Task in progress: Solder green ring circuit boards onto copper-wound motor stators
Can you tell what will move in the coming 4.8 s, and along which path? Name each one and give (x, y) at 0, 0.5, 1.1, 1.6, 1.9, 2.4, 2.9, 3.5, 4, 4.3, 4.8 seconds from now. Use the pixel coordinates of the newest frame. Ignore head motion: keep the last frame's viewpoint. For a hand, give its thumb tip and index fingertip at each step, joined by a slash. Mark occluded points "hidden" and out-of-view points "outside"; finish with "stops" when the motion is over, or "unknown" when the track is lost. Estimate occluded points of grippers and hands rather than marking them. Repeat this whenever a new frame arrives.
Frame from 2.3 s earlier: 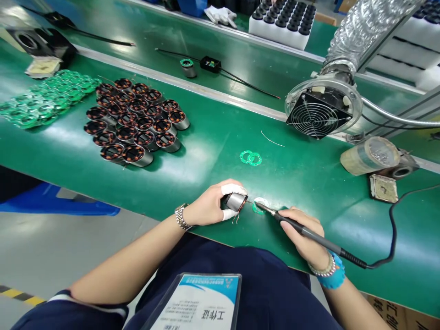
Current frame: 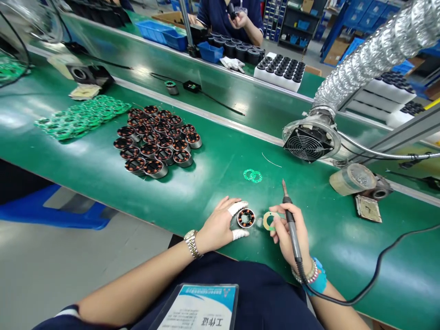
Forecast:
soldering iron: (292, 229) (291, 225) (262, 218) (262, 217) (279, 217) (277, 217) (279, 218) (268, 224) (264, 224) (256, 225) (266, 232)
green ring circuit board: (271, 221) (270, 212) (247, 218) stops
left hand: (248, 233)/(249, 207) (250, 232)/(249, 212) (247, 229)/(244, 209) (241, 227)/(248, 218) (243, 229)/(248, 218) (244, 229)/(248, 219) (247, 230)/(250, 219) (240, 218)/(240, 217) (246, 217)/(242, 219) (245, 213)/(241, 216) (242, 212)/(239, 216)
right hand: (275, 218)/(280, 208) (270, 218)/(276, 204) (242, 230)/(242, 205) (244, 231)/(243, 206) (259, 220)/(261, 202) (257, 218)/(261, 202) (259, 217)/(261, 203) (251, 228)/(250, 211) (250, 215)/(244, 208) (247, 215)/(241, 207) (251, 227)/(248, 215)

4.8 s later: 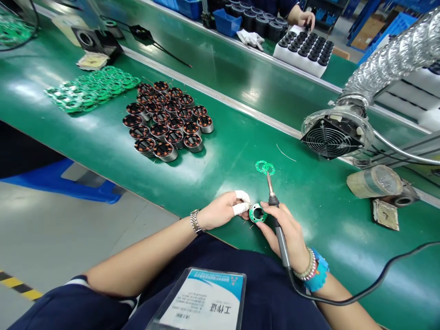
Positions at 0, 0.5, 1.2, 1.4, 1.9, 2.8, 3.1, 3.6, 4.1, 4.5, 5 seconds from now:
soldering iron: (279, 231) (313, 248) (312, 245) (286, 228) (279, 233) (300, 247) (318, 254) (315, 251) (311, 261) (281, 228) (279, 232)
left hand: (254, 206)/(250, 209) (254, 208)/(250, 212) (252, 209)/(248, 213) (253, 210)/(250, 211) (251, 222)/(250, 221) (255, 217)/(250, 219) (254, 217)/(249, 219) (253, 218)/(248, 218) (252, 218)/(248, 218) (253, 218)/(248, 217) (253, 225)/(251, 223)
right hand: (263, 223)/(261, 211) (285, 233)/(277, 227) (288, 231)/(284, 219) (267, 227)/(263, 212) (262, 224)/(261, 208) (278, 227)/(272, 223) (288, 238)/(282, 230) (282, 236)/(275, 231) (283, 245)/(275, 237) (265, 226)/(260, 212) (261, 225)/(263, 211)

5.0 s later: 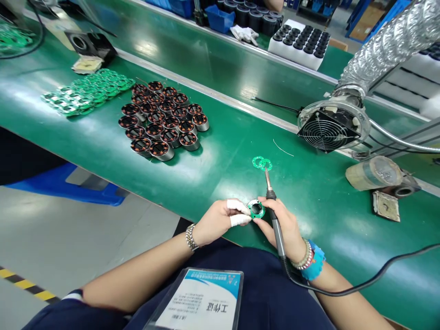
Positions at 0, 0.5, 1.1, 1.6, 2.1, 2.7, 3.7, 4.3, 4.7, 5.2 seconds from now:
soldering iron: (276, 225) (268, 230) (290, 239) (310, 255) (338, 250) (339, 221) (280, 220) (281, 221) (280, 222) (278, 224)
left hand: (250, 219)/(248, 218) (255, 221)/(247, 217) (251, 217)/(246, 215) (248, 215)/(246, 214) (249, 216)/(246, 217) (251, 211)/(247, 213) (248, 209)/(246, 216) (246, 210)/(246, 217) (241, 213)/(246, 210) (247, 212)/(247, 214)
right hand: (258, 219)/(260, 205) (256, 216)/(247, 212) (270, 223)/(263, 221) (279, 238)/(269, 233) (309, 233)/(304, 224) (317, 202)/(321, 195) (261, 215)/(261, 201) stops

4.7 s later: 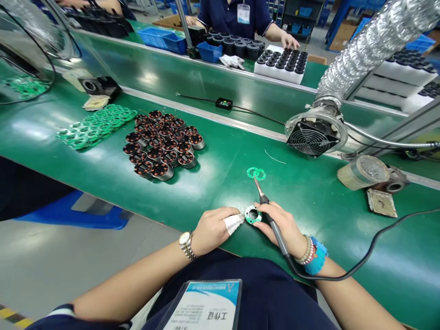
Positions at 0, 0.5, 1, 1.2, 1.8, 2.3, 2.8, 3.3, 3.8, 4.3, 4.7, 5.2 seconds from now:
left hand: (238, 223)/(243, 219) (244, 221)/(244, 224) (238, 215)/(242, 210) (241, 212)/(239, 221) (238, 216)/(243, 212) (242, 214)/(239, 219) (243, 213)/(241, 216) (242, 215)/(240, 213) (248, 216)/(241, 214) (245, 215)/(242, 213) (247, 208)/(246, 201) (244, 215)/(243, 221)

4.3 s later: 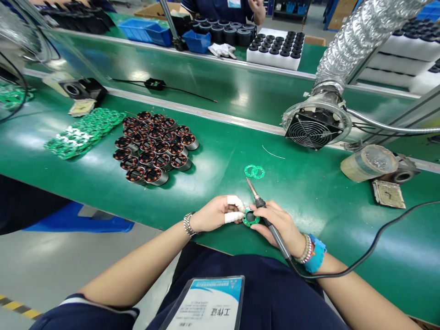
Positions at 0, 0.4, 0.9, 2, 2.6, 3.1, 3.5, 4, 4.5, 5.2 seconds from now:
soldering iron: (271, 227) (272, 228) (272, 236) (272, 231) (271, 231) (272, 232) (329, 218) (382, 194) (371, 200) (305, 215)
copper-wound motor stator: (250, 217) (248, 219) (249, 229) (251, 223) (251, 222) (252, 225) (254, 215) (254, 103) (183, 102) (183, 102)
green ring circuit board: (251, 217) (249, 219) (249, 229) (251, 223) (252, 222) (253, 225) (256, 214) (255, 99) (182, 98) (182, 98)
green ring circuit board: (251, 171) (251, 171) (251, 171) (251, 171) (251, 171) (251, 171) (251, 171) (251, 171) (251, 171) (248, 186)
green ring circuit board: (258, 172) (258, 172) (258, 172) (258, 172) (258, 172) (258, 172) (258, 172) (258, 172) (258, 172) (254, 181)
left hand: (245, 217)/(241, 215) (247, 210)/(245, 201) (243, 217)/(243, 223) (244, 216)/(245, 212) (249, 212)/(243, 215) (236, 226)/(248, 215) (258, 220)/(257, 200) (258, 114)/(251, 106) (252, 172)/(255, 158) (250, 194)/(250, 191)
right hand: (254, 226)/(252, 216) (254, 225)/(251, 216) (254, 233)/(252, 216) (255, 227)/(252, 217) (255, 227)/(252, 218) (255, 229)/(253, 218) (309, 206)/(313, 196) (358, 185)/(369, 180) (344, 187)/(357, 178) (290, 206)/(285, 195)

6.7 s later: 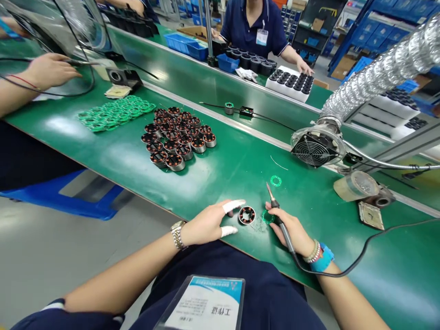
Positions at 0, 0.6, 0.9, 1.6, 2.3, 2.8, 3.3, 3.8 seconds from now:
soldering iron: (283, 227) (284, 237) (280, 233) (310, 236) (308, 236) (312, 234) (311, 234) (304, 234)
copper-wound motor stator: (246, 216) (247, 220) (249, 225) (249, 212) (249, 212) (248, 212) (248, 212) (258, 217)
green ring circuit board: (267, 216) (267, 217) (266, 219) (268, 217) (268, 217) (268, 217) (268, 217) (282, 219)
left hand: (238, 232)/(247, 204) (252, 238)/(253, 213) (255, 235)/(257, 218) (253, 224)/(255, 208) (253, 223)/(255, 207) (253, 224)/(255, 207) (253, 224)/(254, 207) (263, 232)/(266, 210)
right hand: (272, 224)/(266, 214) (267, 228)/(268, 220) (266, 225)/(264, 215) (289, 228)/(285, 224) (287, 229)/(282, 226) (291, 228)/(287, 223) (292, 227)/(288, 222) (290, 222)/(287, 216)

